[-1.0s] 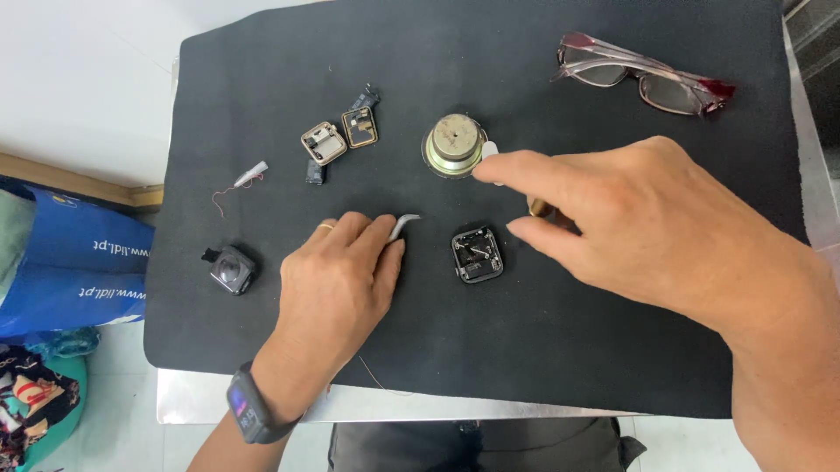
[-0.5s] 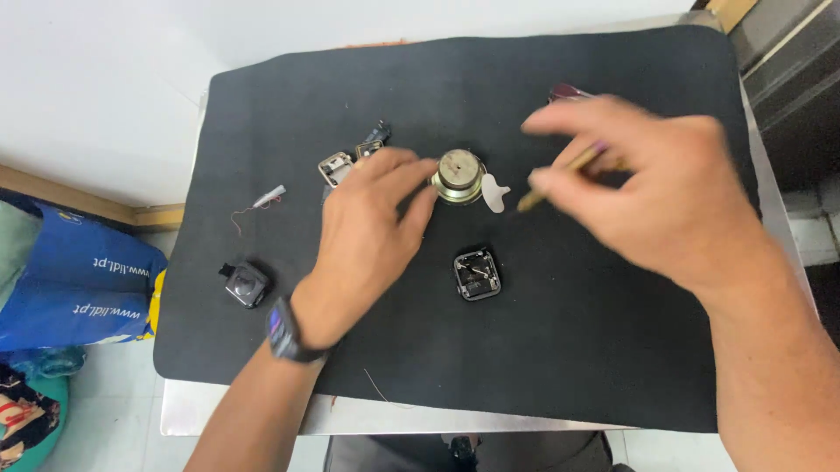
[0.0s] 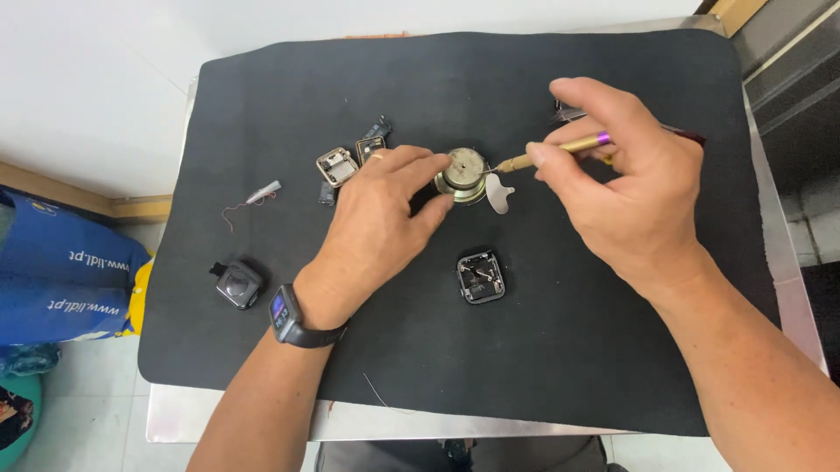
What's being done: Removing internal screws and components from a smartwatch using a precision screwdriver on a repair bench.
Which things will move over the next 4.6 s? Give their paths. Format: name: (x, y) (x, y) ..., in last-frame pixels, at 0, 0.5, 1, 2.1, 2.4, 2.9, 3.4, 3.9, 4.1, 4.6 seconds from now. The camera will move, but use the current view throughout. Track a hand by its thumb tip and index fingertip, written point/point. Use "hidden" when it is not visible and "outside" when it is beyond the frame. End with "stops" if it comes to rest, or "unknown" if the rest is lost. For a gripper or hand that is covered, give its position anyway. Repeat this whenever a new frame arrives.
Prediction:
gold precision screwdriver with purple band: (554, 152) (550, 154) (546, 155) (553, 152) (560, 156) (556, 162) (556, 163) (561, 165) (560, 165) (557, 171)
left hand: (445, 197)/(450, 159) (454, 200)/(447, 146) (452, 202)/(447, 150) (447, 207)/(445, 150) (440, 228)/(433, 186) (458, 201)/(461, 190) stops
right hand: (539, 140)/(558, 91) (534, 140)/(551, 97) (532, 136)/(544, 100) (542, 139)/(564, 88) (541, 143)/(566, 87) (536, 149)/(568, 91) (537, 150)/(567, 93) (540, 148)/(573, 92) (537, 151)/(568, 96) (538, 152)/(566, 103)

